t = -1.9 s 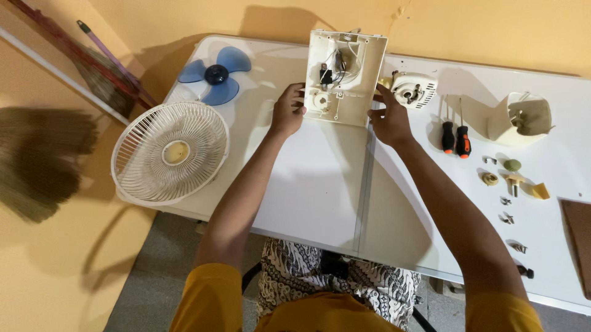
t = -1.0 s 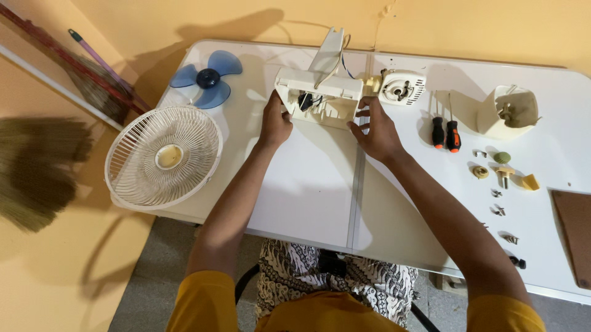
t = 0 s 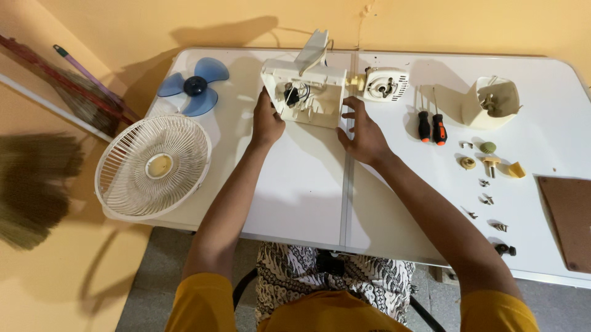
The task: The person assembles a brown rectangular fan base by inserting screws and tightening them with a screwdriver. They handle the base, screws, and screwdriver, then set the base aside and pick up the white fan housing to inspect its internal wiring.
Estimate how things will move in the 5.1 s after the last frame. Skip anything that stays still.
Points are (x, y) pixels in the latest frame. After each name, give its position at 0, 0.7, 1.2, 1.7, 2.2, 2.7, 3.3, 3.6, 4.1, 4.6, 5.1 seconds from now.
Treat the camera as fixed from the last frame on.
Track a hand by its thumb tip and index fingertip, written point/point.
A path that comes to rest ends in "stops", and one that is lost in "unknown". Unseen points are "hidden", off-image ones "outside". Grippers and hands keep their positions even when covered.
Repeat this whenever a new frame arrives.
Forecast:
white fan housing: (304, 92) (317, 83) stops
brown rectangular base plate: (569, 223) (569, 223) (569, 223) (569, 223) (569, 223) (569, 223) (569, 223) outside outside outside (485, 157)
left hand: (278, 111)/(273, 83) (286, 113)/(281, 79) (272, 136)/(265, 100) (245, 163)/(235, 124) (296, 152)/(298, 114) (416, 168)/(443, 134) (569, 250)/(584, 231) outside outside outside (449, 161)/(456, 151)
right hand: (338, 133)/(348, 101) (334, 131)/(356, 86) (330, 128)/(332, 92) (275, 159)/(260, 135) (332, 153)/(325, 126) (456, 180)/(467, 152) outside outside outside outside (547, 184)/(539, 178)

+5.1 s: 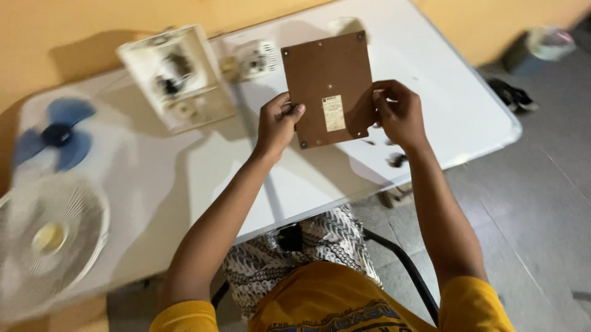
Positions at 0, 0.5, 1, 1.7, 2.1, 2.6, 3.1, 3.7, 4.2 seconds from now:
brown rectangular base plate: (329, 89) (238, 147) (246, 175) (251, 181) stops
small black rubber foot: hidden hidden hidden hidden (399, 163) (396, 164) (288, 140) (215, 148) (217, 149)
left hand: (303, 106)/(306, 94) (206, 167)/(190, 148) (216, 192)/(208, 185) (269, 176)/(261, 150) (389, 175)/(387, 160) (397, 171)/(394, 162) (292, 149)/(291, 133) (222, 153)/(215, 146) (224, 158)/(218, 151)
right hand: (376, 93)/(372, 91) (267, 149)/(262, 139) (267, 175)/(274, 172) (297, 169)/(301, 159) (415, 175)/(413, 168) (411, 183)/(409, 173) (307, 144)/(306, 139) (223, 148)/(222, 147) (223, 149)/(223, 147)

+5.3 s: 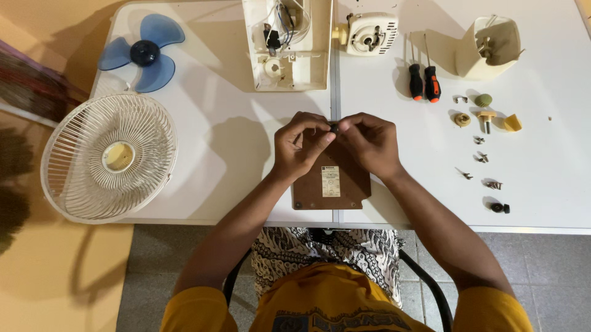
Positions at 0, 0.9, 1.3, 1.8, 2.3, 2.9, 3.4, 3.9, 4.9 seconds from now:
brown rectangular base plate: (331, 165) (331, 165) (331, 165) (331, 165) (331, 165) (331, 165) (331, 165) (332, 163) (319, 159)
small metal screw: (336, 128) (334, 128) (334, 128) (332, 128) (330, 127) (334, 126) (382, 128) hidden hidden
left hand: (330, 137)/(326, 130) (327, 134)/(324, 130) (328, 135)/(325, 131) (328, 137)/(324, 131) (327, 134)/(325, 130) (324, 132)/(321, 128) (323, 129)/(320, 125) (325, 130)/(320, 113) (325, 135)/(322, 128)
right hand: (343, 125)/(338, 125) (339, 129)/(337, 121) (340, 127)/(338, 122) (339, 130)/(340, 123) (335, 140)/(338, 131) (340, 131)/(341, 124) (389, 128)/(385, 127) (358, 131)/(364, 115) (351, 128)/(351, 108)

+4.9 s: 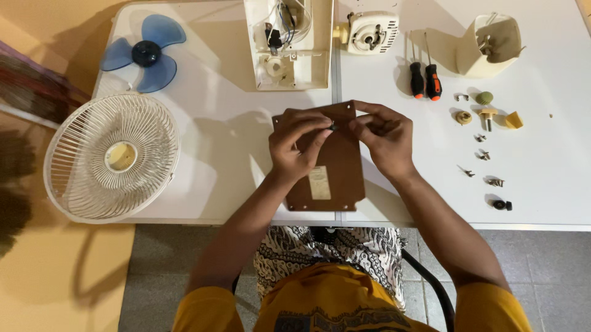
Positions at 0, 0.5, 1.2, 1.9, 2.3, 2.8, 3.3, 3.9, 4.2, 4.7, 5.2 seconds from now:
brown rectangular base plate: (321, 157) (318, 117) (329, 121) (331, 119) (351, 127) (357, 133) (352, 124) (351, 137) (349, 137) (352, 143) (351, 142)
small black rubber foot: (332, 126) (339, 146) (329, 150) (323, 145) (321, 143) (319, 140) (327, 144) (328, 149) stops
small metal screw: hidden (385, 128) (385, 128) hidden hidden (356, 128) (332, 143) (328, 148) stops
left hand: (327, 132)/(324, 125) (336, 148)/(331, 142) (330, 151)/(327, 152) (321, 141)/(320, 139) (315, 141)/(317, 137) (315, 133)/(298, 117) (321, 144)/(309, 130) (324, 148)/(324, 141) stops
right hand: (353, 125)/(353, 106) (353, 135)/(358, 132) (344, 146)/(347, 145) (399, 119)/(383, 112) (395, 126)/(392, 129) (364, 133)/(360, 123) (338, 143)/(338, 136) (336, 152)/(334, 143) (331, 153)/(332, 143) (337, 154)/(329, 142) (333, 150)/(334, 143)

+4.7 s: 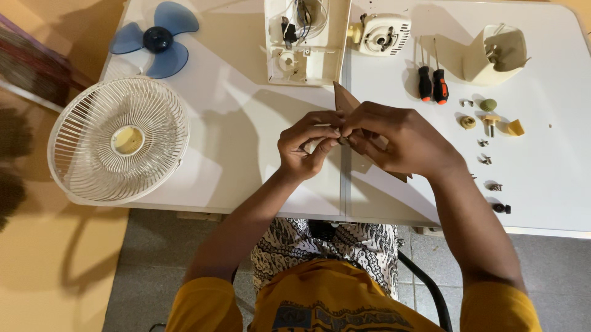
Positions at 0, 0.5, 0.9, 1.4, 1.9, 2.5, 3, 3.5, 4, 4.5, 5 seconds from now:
brown rectangular base plate: (368, 135) (366, 134) (368, 135) (366, 135) (354, 123) (321, 144) (311, 160) (319, 162) stops
small black rubber foot: (342, 140) (342, 141) (347, 143) (345, 142) (334, 133) (373, 104) (356, 137) (361, 138) (365, 139) (370, 140) (361, 141)
small metal screw: (344, 137) (346, 138) (348, 138) hidden hidden hidden hidden hidden hidden hidden (362, 139)
black and orange screwdriver: (425, 79) (425, 79) (425, 79) (425, 79) (425, 79) (425, 79) (425, 79) (425, 79) (430, 72) (442, 84) (410, 99)
left hand: (335, 140)/(337, 133) (336, 139)/(338, 133) (342, 142)/(341, 135) (340, 140)/(339, 134) (329, 129)/(328, 125) (359, 110)/(359, 101) (354, 137)/(355, 131) (388, 123)/(395, 112) (410, 90)/(430, 79) (424, 90)/(438, 79) (352, 143)/(360, 131)
right hand: (353, 144)/(346, 131) (349, 140)/(350, 133) (363, 148)/(355, 134) (358, 140)/(354, 134) (357, 164)/(357, 133) (339, 156)/(344, 153) (342, 172)/(354, 174) (423, 112)/(433, 106) (429, 91)/(433, 84) (433, 90)/(453, 82) (400, 96)/(410, 81)

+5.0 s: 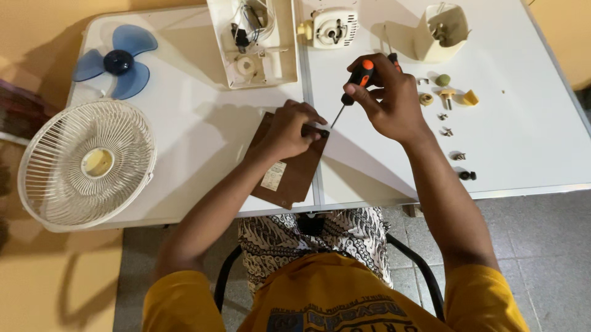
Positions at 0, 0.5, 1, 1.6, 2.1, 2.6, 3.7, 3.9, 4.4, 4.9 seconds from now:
black and orange screwdriver: (355, 87) (341, 90) (323, 91) (334, 82) (332, 93) (321, 101) (322, 98) (317, 102) (316, 99) (322, 101)
left hand: (318, 137)/(324, 124) (319, 141)/(321, 132) (319, 142)/(321, 134) (321, 142)/(320, 134) (321, 144)/(321, 135) (321, 142)/(321, 131) (321, 143)/(320, 135) stops
right hand: (347, 84)/(355, 69) (335, 93)/(341, 78) (324, 84)/(314, 74) (341, 69)/(333, 61) (327, 95)/(346, 80) (313, 111)/(328, 95) (328, 98)/(320, 81) (318, 114)/(319, 97) (322, 104)/(318, 89) (332, 88)/(319, 86)

